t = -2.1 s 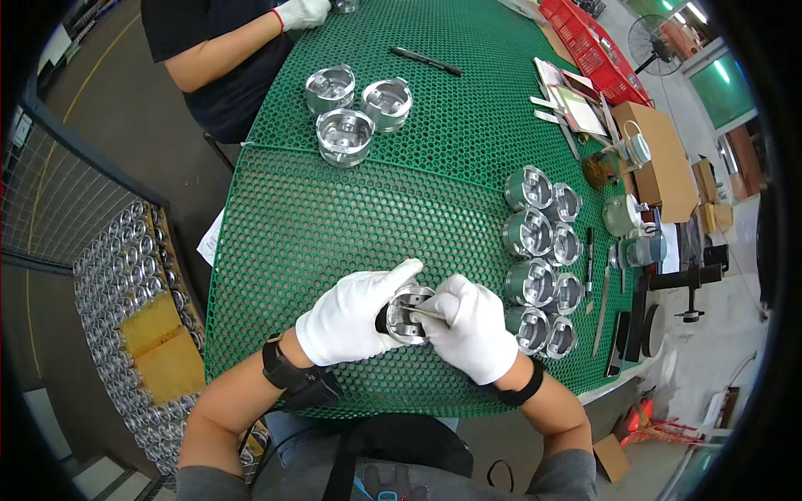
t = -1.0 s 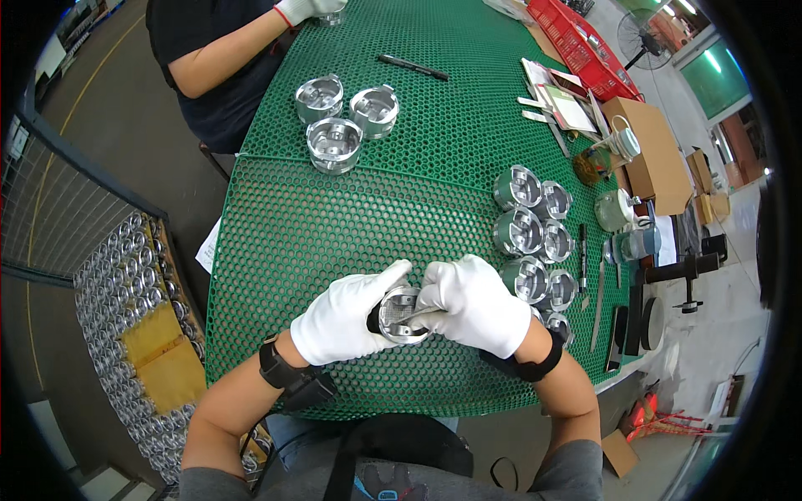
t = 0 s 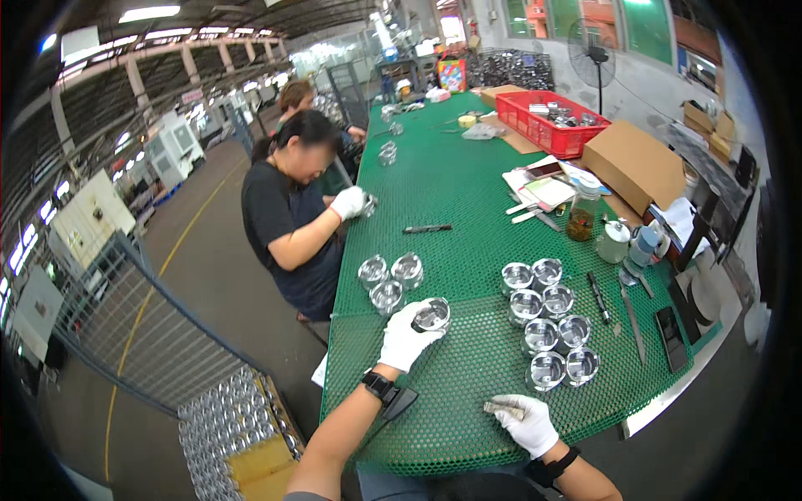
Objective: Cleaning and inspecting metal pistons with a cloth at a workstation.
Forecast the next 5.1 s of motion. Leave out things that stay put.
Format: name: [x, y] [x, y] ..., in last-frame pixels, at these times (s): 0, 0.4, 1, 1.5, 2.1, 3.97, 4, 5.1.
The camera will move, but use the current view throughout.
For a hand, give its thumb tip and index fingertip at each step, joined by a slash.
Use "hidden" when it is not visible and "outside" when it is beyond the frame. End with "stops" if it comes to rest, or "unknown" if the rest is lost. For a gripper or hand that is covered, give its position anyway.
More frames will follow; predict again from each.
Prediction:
small folded abrasive cloth strip: [501, 408] [494, 410] [483, 383] [472, 357] [454, 371] stops
silver metal piston: [431, 316] [449, 255] [440, 261] stops
silver metal piston: [516, 278] [516, 278] [478, 293] [449, 360] [448, 365] stops
left hand: [442, 334]/[430, 306] [470, 284]/[467, 244] [486, 308]/[469, 270] [460, 380]/[440, 332] [457, 388]/[444, 337] stops
right hand: [497, 415]/[492, 403] [488, 416]/[484, 405] [490, 416]/[487, 404] [470, 366]/[468, 359] [456, 374]/[453, 368] [461, 377]/[458, 372] [461, 377]/[458, 373] [461, 377]/[465, 365]

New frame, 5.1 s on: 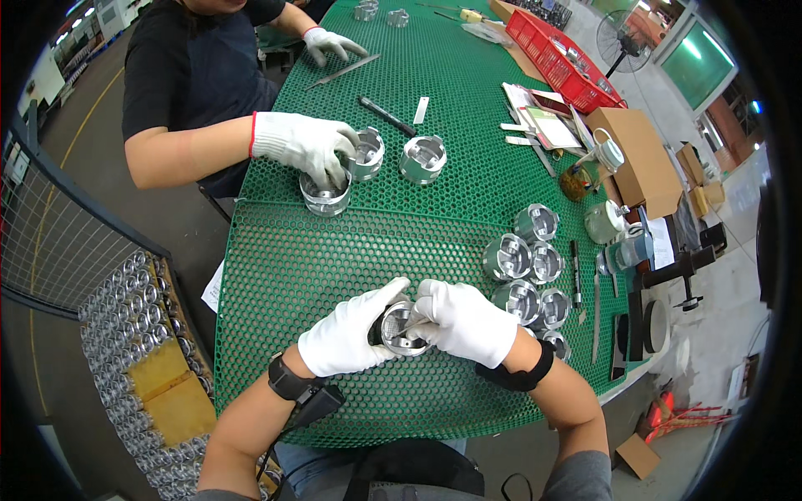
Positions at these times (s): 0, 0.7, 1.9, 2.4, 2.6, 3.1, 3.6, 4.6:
small folded abrasive cloth strip: [412, 326] [413, 321] [413, 381] [433, 368] [447, 369] [421, 329] [416, 322] [412, 336]
silver metal piston: [405, 328] [404, 328] [356, 156] [388, 158] stops
silver metal piston: [508, 258] [508, 258] [508, 258] [505, 254] [498, 253] [407, 331] [405, 331] [410, 342]
left hand: [402, 351]/[402, 279] [403, 354]/[402, 280] [361, 180]/[343, 130] [472, 272]/[489, 216] [471, 279]/[481, 217] [401, 353]/[407, 278] [406, 356]/[413, 284] [390, 360]/[415, 295]
right hand: [414, 332]/[421, 316] [409, 330]/[423, 318] [412, 378]/[409, 375] [439, 367]/[426, 368] [461, 372]/[441, 365] [418, 340]/[430, 336] [409, 330]/[418, 330] [412, 345]/[419, 330]

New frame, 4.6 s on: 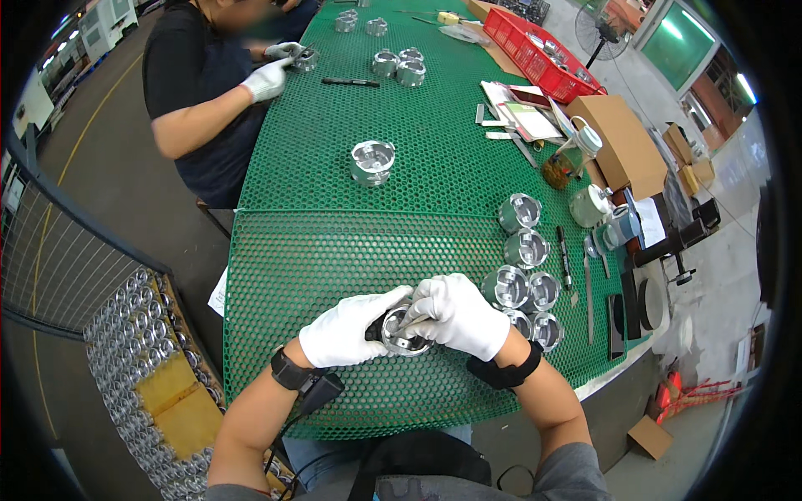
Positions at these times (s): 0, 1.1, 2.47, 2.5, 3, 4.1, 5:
small folded abrasive cloth strip: [407, 326] [409, 319] [417, 362] [418, 361] [427, 362] [393, 302] [400, 306]
silver metal piston: [405, 329] [400, 330] [324, 143] stops
silver metal piston: [505, 287] [505, 287] [502, 276] [502, 276] [387, 303] [385, 302] [388, 311]
left hand: [388, 351]/[407, 287] [394, 354]/[402, 291] [476, 292]/[496, 245] [482, 292]/[498, 241] [386, 324]/[372, 253] [390, 328]/[391, 259] [389, 335]/[393, 272]
right hand: [408, 335]/[413, 319] [403, 332]/[419, 321] [415, 373]/[410, 363] [413, 371]/[407, 361] [425, 371]/[418, 361] [393, 309]/[398, 304] [402, 319]/[405, 302]

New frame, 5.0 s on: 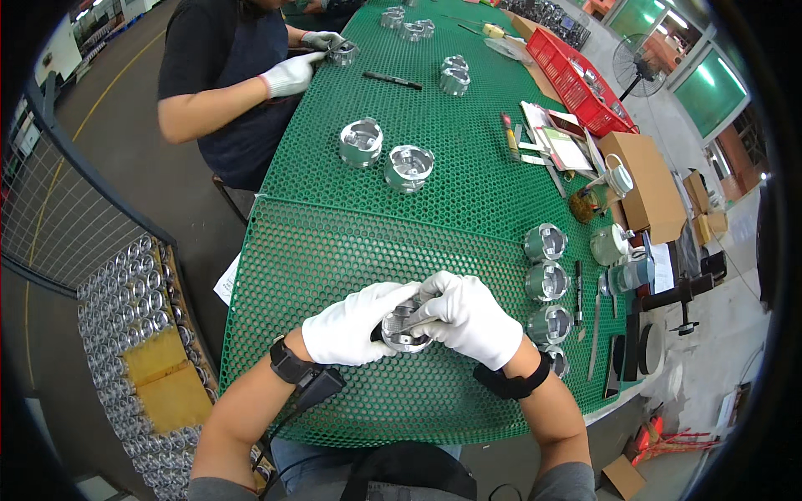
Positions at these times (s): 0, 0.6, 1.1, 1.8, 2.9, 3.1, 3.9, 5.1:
small folded abrasive cloth strip: [417, 322] [415, 320] [415, 318] [423, 387] [447, 321] [414, 314] [413, 313] [416, 322]
silver metal piston: [406, 326] [404, 326] [402, 321] [339, 173] [357, 176] stops
silver metal piston: [519, 360] [519, 360] [519, 360] [519, 360] [414, 311] [404, 309] stops
left hand: [400, 349]/[416, 286] [401, 353]/[412, 279] [398, 345]/[407, 274] [342, 193]/[322, 141] [407, 337]/[412, 263] [405, 334]/[408, 264] [403, 334]/[411, 266] [401, 346]/[412, 279]
right hand: [417, 335]/[423, 318] [410, 328]/[424, 319] [411, 325]/[426, 318] [419, 398]/[418, 390] [443, 332]/[441, 317] [423, 322]/[416, 311] [409, 321]/[407, 310] [414, 333]/[424, 321]

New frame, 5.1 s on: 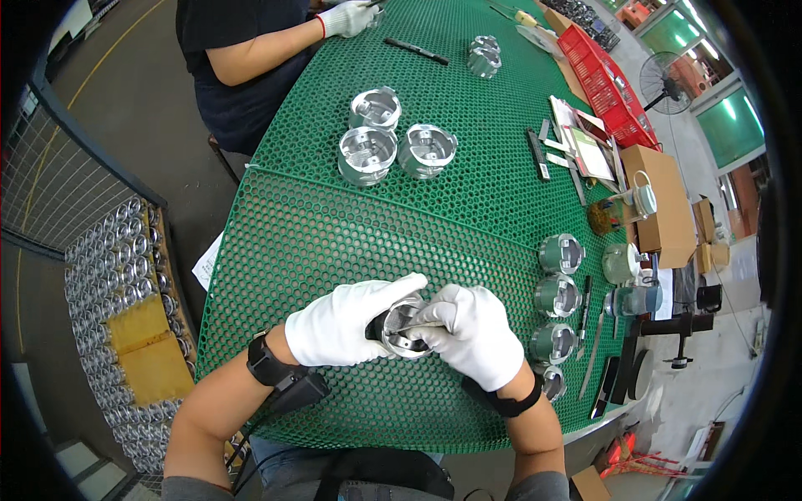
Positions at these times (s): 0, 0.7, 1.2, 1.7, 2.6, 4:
small folded abrasive cloth strip: [417, 327] [418, 330] [435, 275] [429, 243] [418, 329] [420, 298]
silver metal piston: [407, 327] [407, 328] [398, 324] [326, 200] [417, 114] [417, 114]
silver metal piston: [561, 254] [561, 254] [561, 254] [561, 254] [560, 250] [404, 305]
left hand: [397, 352]/[419, 279] [391, 355]/[416, 282] [375, 349]/[389, 266] [320, 223]/[302, 176] [513, 258]/[535, 246] [407, 330]/[402, 251]
right hand: [413, 339]/[426, 327] [416, 338]/[436, 321] [454, 270]/[451, 273] [447, 244]/[433, 236] [432, 305]/[416, 305] [413, 305]/[423, 304]

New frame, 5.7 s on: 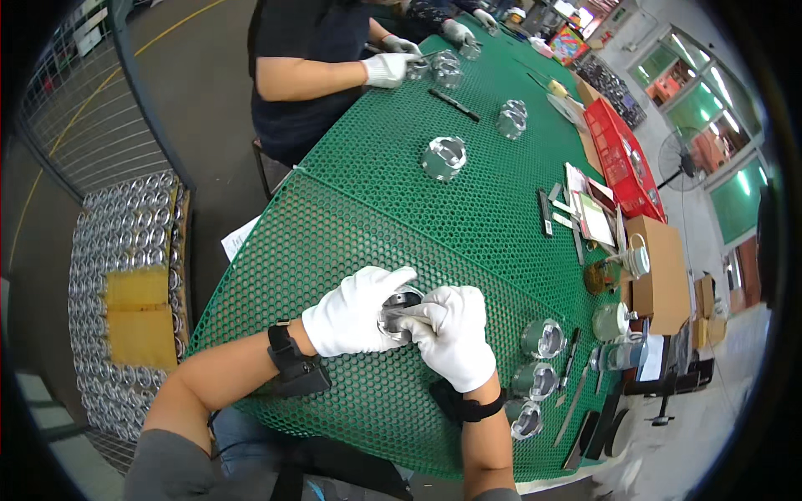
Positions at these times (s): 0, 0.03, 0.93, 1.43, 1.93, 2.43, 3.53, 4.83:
small folded abrasive cloth strip: [406, 314] [405, 313] [415, 324] [408, 327] [418, 327] [422, 323] [435, 323] hidden
silver metal piston: [401, 314] [402, 315] [404, 324] [405, 323] [404, 326] [404, 324] [405, 320] [417, 176]
left hand: [405, 339]/[414, 271] [406, 338]/[413, 270] [397, 347]/[414, 288] [398, 345]/[417, 288] [404, 350]/[417, 290] [402, 348]/[417, 289] [404, 349]/[412, 286] [509, 330]/[548, 321]
right hand: [408, 323]/[414, 316] [409, 322]/[416, 315] [407, 333]/[425, 329] [411, 335]/[425, 322] [408, 332]/[426, 328] [406, 325]/[428, 325] [419, 325]/[438, 324] [374, 345]/[368, 334]

